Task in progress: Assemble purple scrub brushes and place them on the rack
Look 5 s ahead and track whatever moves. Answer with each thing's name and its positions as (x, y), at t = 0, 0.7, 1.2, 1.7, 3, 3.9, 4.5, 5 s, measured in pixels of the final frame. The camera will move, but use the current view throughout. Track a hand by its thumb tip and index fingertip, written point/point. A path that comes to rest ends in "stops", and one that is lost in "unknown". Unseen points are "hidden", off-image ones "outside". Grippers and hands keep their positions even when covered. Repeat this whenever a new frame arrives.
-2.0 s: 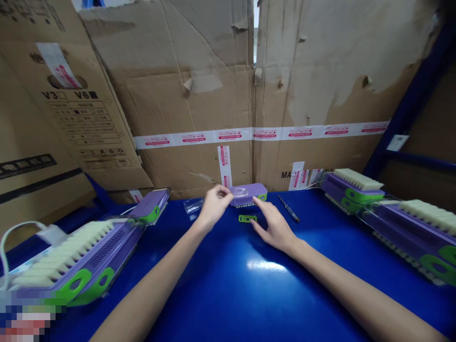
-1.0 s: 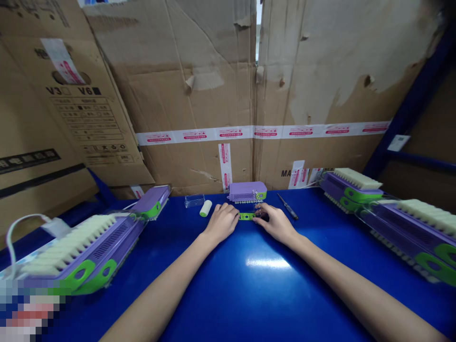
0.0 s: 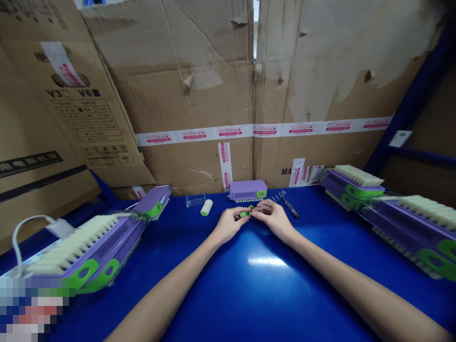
metal coil spring: (271, 202) (267, 206) (270, 212) (267, 219) (261, 219) (258, 222) (255, 211) (253, 212)
right hand: (252, 212)/(258, 208) (249, 214)/(250, 209) (249, 214)/(249, 208) (248, 221)/(248, 212) (250, 218)/(246, 213) (250, 218)/(245, 215) (250, 218)/(246, 212) (250, 218)/(247, 211)

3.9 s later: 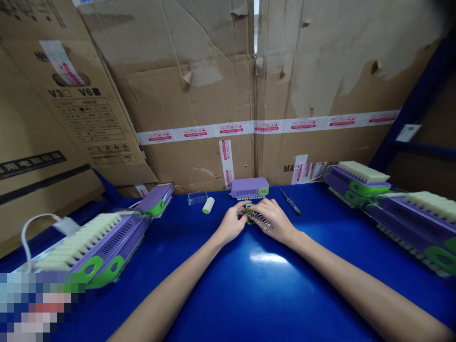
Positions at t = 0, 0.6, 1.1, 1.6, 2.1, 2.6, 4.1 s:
green plastic end plate: (249, 214) (250, 216) (250, 217) (251, 219) (251, 220) (250, 220) (229, 200)
metal coil spring: (260, 219) (257, 209) (255, 209) (262, 211) (260, 212) (252, 210) (236, 184)
left hand: (249, 215)/(253, 202) (253, 219)/(254, 204) (255, 220)/(258, 204) (260, 221)/(261, 207) (257, 224)/(262, 209) (256, 224)/(259, 206) (238, 203)/(224, 196)
right hand: (252, 216)/(247, 213) (251, 216)/(248, 210) (251, 216)/(249, 208) (251, 218)/(251, 210) (253, 218)/(252, 211) (253, 218)/(250, 210) (259, 202)/(257, 195)

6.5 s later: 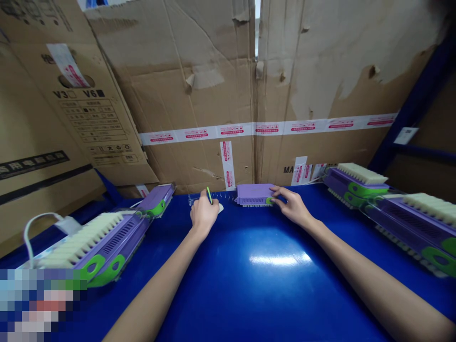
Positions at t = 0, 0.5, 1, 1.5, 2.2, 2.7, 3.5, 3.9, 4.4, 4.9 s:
green plastic end plate: (209, 196) (209, 197) (217, 202) (221, 204) (233, 202) (232, 202) hidden hidden hidden hidden
metal coil spring: (223, 197) (223, 198) (227, 197) (230, 203) hidden hidden hidden hidden hidden hidden
left hand: (213, 200)/(207, 191) (212, 202)/(203, 186) (219, 206)/(215, 187) (224, 213)/(222, 194) (234, 204)/(231, 196) (235, 202)/(232, 201) (234, 204)/(238, 205) (223, 204)/(221, 199) (220, 211)/(218, 205) (223, 208)/(221, 204)
right hand: (273, 198)/(273, 198) (274, 199)/(274, 199) (274, 200)/(275, 199) (263, 209)/(264, 192) (262, 212)/(261, 193) (261, 212)/(261, 194) (261, 211)/(261, 194) (263, 210)/(263, 193) (263, 209)/(263, 192) (267, 210)/(264, 187)

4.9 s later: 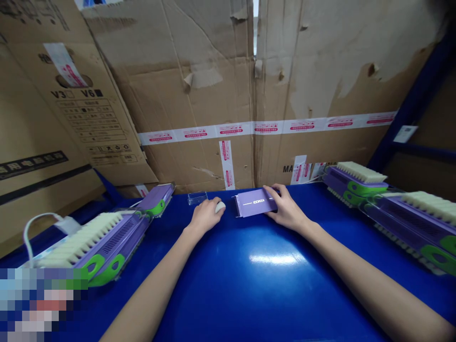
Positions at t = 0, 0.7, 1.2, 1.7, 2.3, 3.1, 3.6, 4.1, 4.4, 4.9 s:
white sponge head with green base: (219, 206) (230, 205) (231, 205) (232, 206) (229, 206) (231, 204) (232, 206) (234, 207) (235, 207) (233, 200)
left hand: (223, 207)/(221, 203) (231, 198)/(229, 197) (233, 198)/(230, 196) (238, 207)/(234, 195) (226, 192)/(234, 200) (229, 194)/(237, 204) (229, 193)/(238, 203) (231, 197)/(238, 205) (233, 196)/(239, 204) (216, 183)/(221, 202)

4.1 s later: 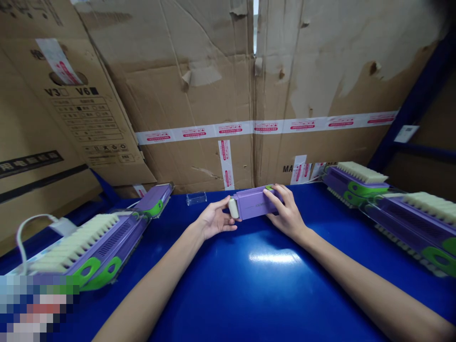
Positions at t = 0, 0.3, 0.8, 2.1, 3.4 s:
white sponge head with green base: (233, 208) (234, 208) (232, 200) (234, 198) (230, 200)
clear plastic cap: (196, 198) (196, 198) (196, 198) (214, 199) (224, 201)
left hand: (230, 197)/(238, 206) (232, 197)/(239, 205) (215, 184)/(220, 202) (214, 205)/(210, 195) (219, 210)/(225, 190)
right hand: (269, 206)/(266, 190) (269, 207)/(265, 190) (266, 206)/(260, 187) (259, 207)/(267, 185) (257, 212)/(264, 185)

